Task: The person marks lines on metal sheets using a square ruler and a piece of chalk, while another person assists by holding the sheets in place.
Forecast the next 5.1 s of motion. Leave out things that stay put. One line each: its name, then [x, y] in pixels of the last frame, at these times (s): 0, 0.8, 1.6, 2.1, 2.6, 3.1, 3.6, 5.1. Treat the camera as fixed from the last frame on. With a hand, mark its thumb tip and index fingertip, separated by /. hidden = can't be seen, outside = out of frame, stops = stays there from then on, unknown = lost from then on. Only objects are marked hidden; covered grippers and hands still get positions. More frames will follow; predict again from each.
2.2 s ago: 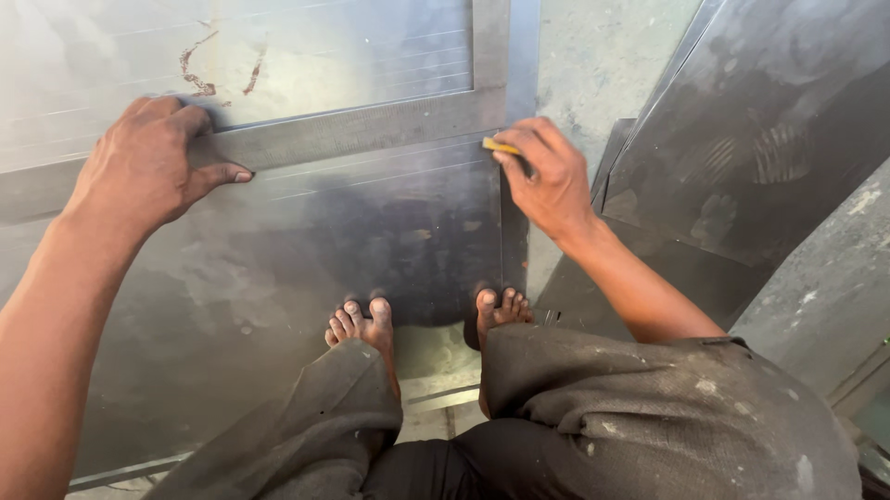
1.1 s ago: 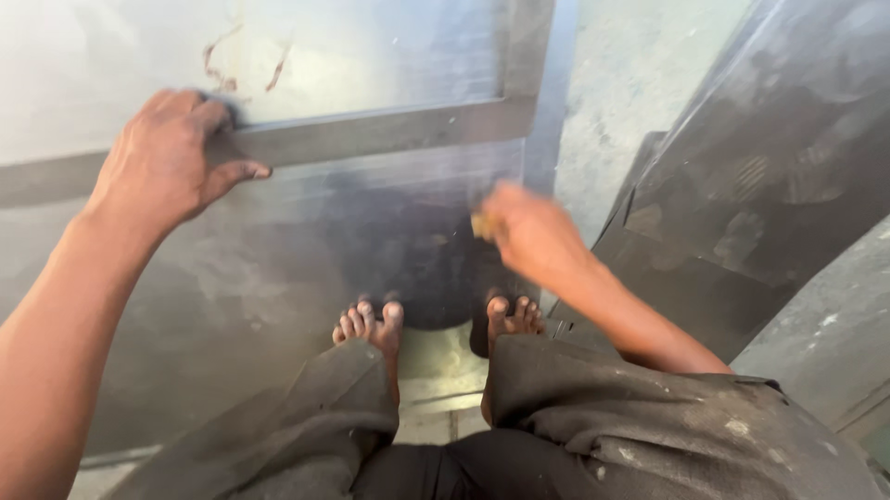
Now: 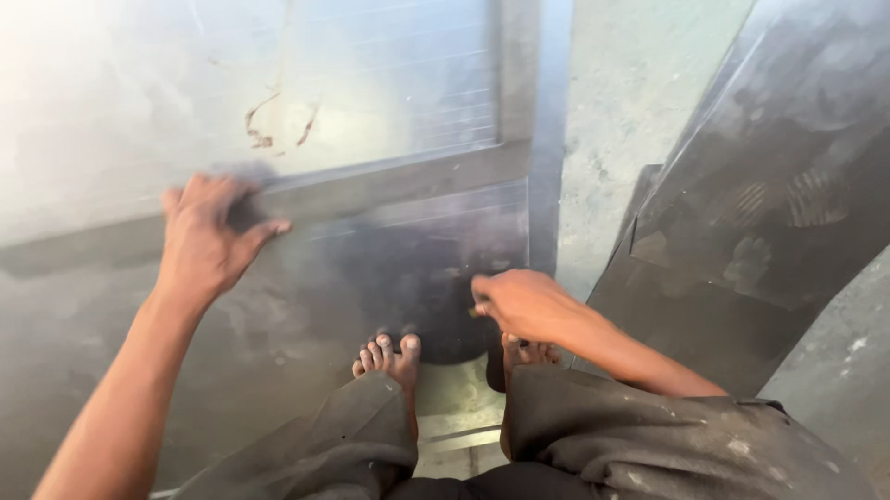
steel L-shaped square ruler: [355, 193] [330, 238] [337, 236] [336, 236] [304, 243] [305, 245] [306, 245] [315, 252]
small yellow chalk stick: [513, 163] [564, 113] [527, 5] [540, 71] [551, 134] [511, 96] [462, 81] outside
left hand: [287, 231]/[255, 193] [269, 238]/[233, 243] [273, 235]/[236, 249] [272, 234]/[236, 243] [242, 244]/[207, 252] [245, 244]/[210, 253] [247, 244]/[211, 253] [274, 251]/[242, 251]
right hand: [487, 306]/[488, 298] [575, 132]/[578, 114] [519, 35]/outside [503, 258]/[495, 218] [556, 158]/[561, 137] [511, 122]/[517, 64] [464, 108]/[460, 56] outside

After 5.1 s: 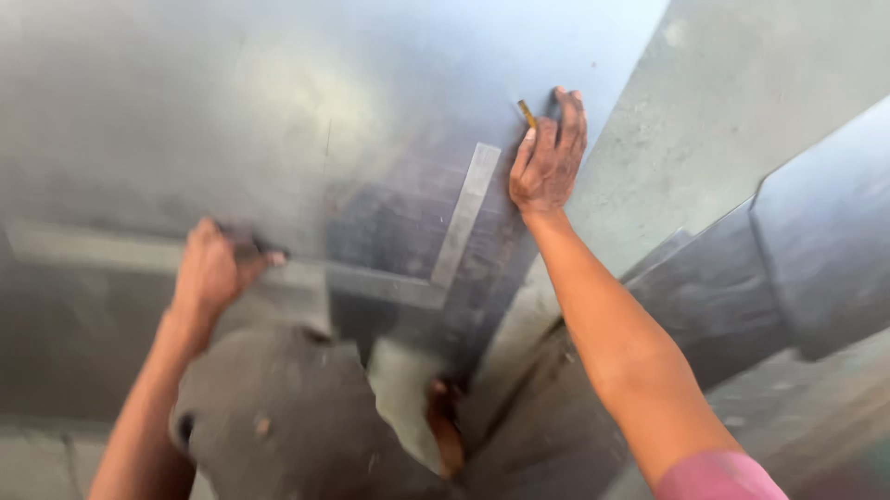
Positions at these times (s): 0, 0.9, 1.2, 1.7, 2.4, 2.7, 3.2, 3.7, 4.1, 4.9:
steel L-shaped square ruler: [313, 275] [390, 339] stops
small yellow chalk stick: [527, 115] [577, 153] [499, 327] [525, 287] [478, 241] [488, 251] [505, 269] [521, 285] [506, 280] hidden
left hand: [283, 265]/[253, 253] [364, 345]/[338, 349] [369, 347]/[348, 350] [369, 348]/[347, 353] [367, 344]/[345, 348] [366, 342]/[344, 349] [367, 342]/[345, 346] [360, 353]/[338, 358] [364, 351]/[340, 360] [360, 348]/[343, 350]
right hand: [535, 133]/[535, 122] [576, 174]/[573, 167] [508, 331]/[507, 324] [525, 291]/[521, 283] [484, 248]/[472, 226] [494, 281]/[479, 263] [487, 268]/[471, 248] [528, 300]/[525, 285] [513, 294]/[506, 273] [495, 294]/[477, 274]

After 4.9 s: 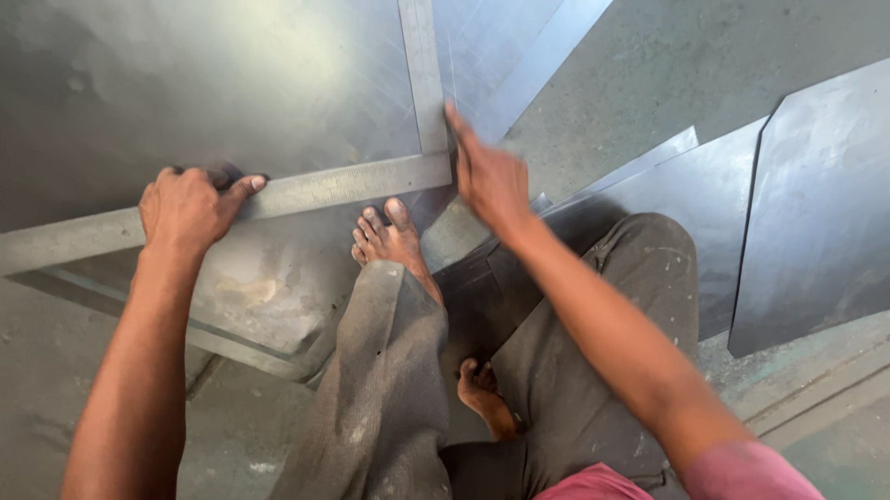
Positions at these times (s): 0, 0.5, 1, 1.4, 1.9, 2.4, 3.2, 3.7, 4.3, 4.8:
steel L-shaped square ruler: [313, 190] [308, 190] [266, 119] outside outside outside outside outside stops
small yellow chalk stick: hidden hidden [687, 48] [641, 34] [625, 56] [552, 45] [408, 25] [498, 59] [494, 62] [489, 60]
left hand: [262, 183]/[236, 186] [262, 182]/[233, 182] [221, 102]/[178, 101] outside outside outside outside outside outside outside
right hand: [463, 157]/[453, 113] [468, 198]/[453, 158] [684, 69]/[684, 69] [642, 45]/[639, 48] [626, 65]/[623, 69] unknown

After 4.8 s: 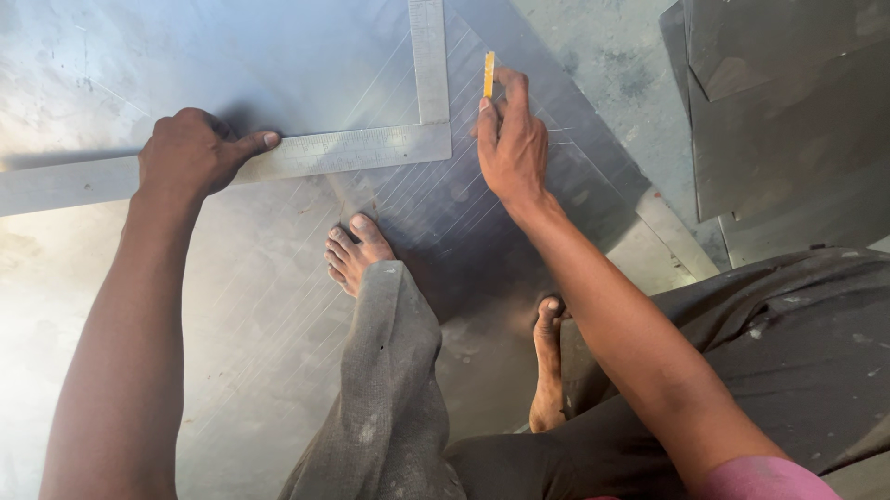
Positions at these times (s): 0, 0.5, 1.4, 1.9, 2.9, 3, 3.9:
small yellow chalk stick: [488, 76] [486, 81] hidden hidden hidden [410, 139] [478, 111]
right hand: [486, 102]/[495, 72] [483, 106]/[502, 54] [456, 76]/[457, 16] [450, 83]/[451, 9] [443, 119]/[427, 60] [436, 164]/[417, 113] [466, 104]/[473, 96]

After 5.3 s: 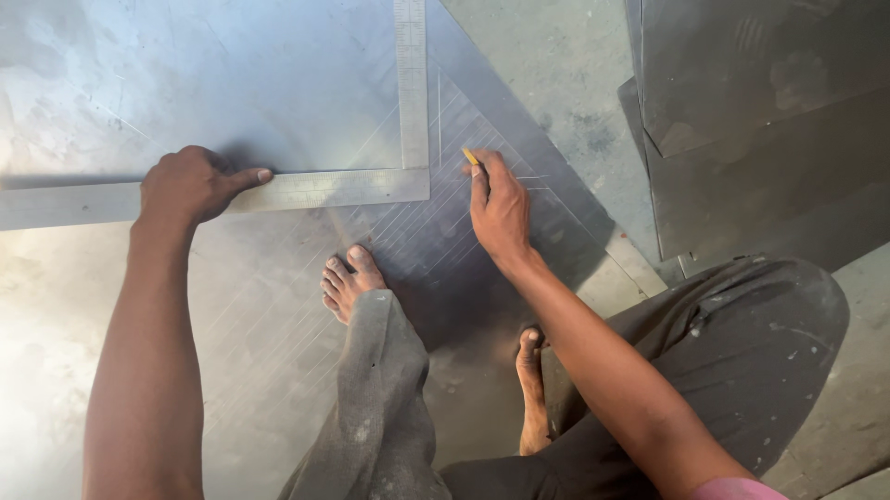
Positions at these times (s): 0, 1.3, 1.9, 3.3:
steel L-shaped square ruler: [306, 190] [309, 188] [306, 189] [494, 371]
small yellow chalk stick: [471, 158] hidden [460, 109] [787, 102]
left hand: [273, 181]/[224, 196] [282, 174]/[232, 181] [274, 176]/[228, 194] [504, 412]/[457, 412]
right hand: [478, 172]/[474, 155] [431, 110]/[429, 69] [471, 129]/[471, 91] [795, 106]/[792, 99]

